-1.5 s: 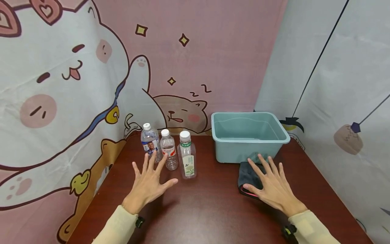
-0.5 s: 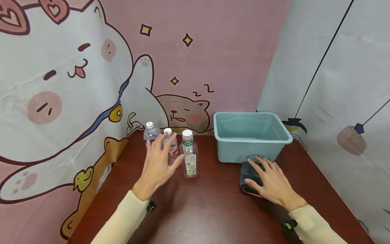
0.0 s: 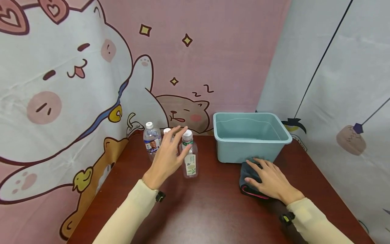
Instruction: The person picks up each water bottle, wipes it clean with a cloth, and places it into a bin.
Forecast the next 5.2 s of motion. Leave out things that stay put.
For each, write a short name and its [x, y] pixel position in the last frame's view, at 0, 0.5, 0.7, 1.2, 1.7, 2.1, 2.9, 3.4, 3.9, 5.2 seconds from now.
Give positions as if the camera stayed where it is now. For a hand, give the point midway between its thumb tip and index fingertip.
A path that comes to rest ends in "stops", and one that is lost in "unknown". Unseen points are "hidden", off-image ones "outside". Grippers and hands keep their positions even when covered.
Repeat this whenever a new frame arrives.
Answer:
clear bottle with green and white label: [190, 156] [190, 156] [190, 156] [191, 156] [193, 157] [198, 160] [204, 166] stops
dark gray and pink cloth: [252, 180] [252, 180] [252, 180] [252, 182] [247, 179] [241, 171] [220, 160] [218, 165] [222, 172] [222, 180]
left hand: [193, 137] [198, 132] [197, 132] [198, 133] [199, 135] [204, 139] [210, 145] stops
right hand: [251, 170] [250, 175] [250, 177] [248, 178] [244, 171] [240, 163] [220, 148] [214, 156] [218, 166] [217, 171]

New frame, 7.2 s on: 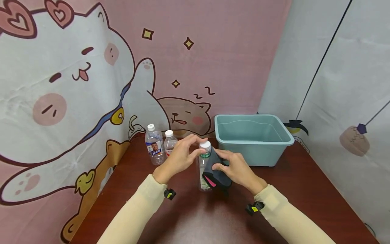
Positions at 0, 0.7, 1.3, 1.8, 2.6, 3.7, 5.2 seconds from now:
dark gray and pink cloth: [217, 170] [220, 181] [221, 187] [219, 182] [212, 168] [213, 168] [220, 187]
right hand: [216, 159] [217, 174] [217, 179] [218, 170] [215, 157] [214, 158] [217, 180]

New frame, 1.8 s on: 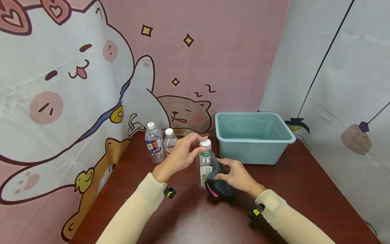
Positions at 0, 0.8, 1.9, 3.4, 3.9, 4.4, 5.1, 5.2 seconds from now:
dark gray and pink cloth: [219, 180] [213, 167] [213, 166] [220, 185] [221, 186] [221, 183] [219, 168] [218, 166]
right hand: [218, 168] [216, 155] [215, 157] [218, 179] [218, 178] [218, 173] [218, 157] [216, 155]

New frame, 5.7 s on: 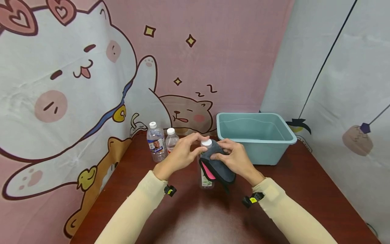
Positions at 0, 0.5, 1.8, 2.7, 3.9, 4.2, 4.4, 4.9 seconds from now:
dark gray and pink cloth: [216, 163] [222, 162] [218, 163] [223, 175] [223, 179] [221, 173] [220, 169] [215, 163]
right hand: [215, 151] [222, 151] [216, 150] [221, 163] [221, 166] [221, 159] [220, 155] [216, 149]

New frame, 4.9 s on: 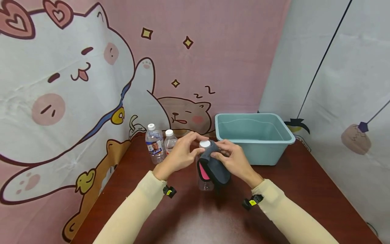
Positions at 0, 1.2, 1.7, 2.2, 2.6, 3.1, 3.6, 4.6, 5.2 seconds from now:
dark gray and pink cloth: [213, 164] [222, 172] [227, 190] [227, 190] [225, 179] [216, 164] [218, 168] [226, 190] [222, 176]
right hand: [214, 150] [220, 163] [219, 181] [220, 181] [220, 166] [214, 150] [216, 156] [220, 183] [219, 163]

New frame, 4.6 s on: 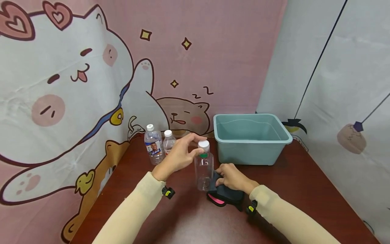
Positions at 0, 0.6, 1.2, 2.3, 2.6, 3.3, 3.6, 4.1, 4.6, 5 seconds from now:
dark gray and pink cloth: [224, 189] [220, 175] [215, 164] [222, 161] [216, 165] [225, 179] [228, 186] [228, 188] [225, 174] [219, 165]
right hand: [219, 183] [218, 163] [214, 150] [222, 146] [215, 150] [222, 166] [221, 175] [221, 176] [221, 162] [217, 150]

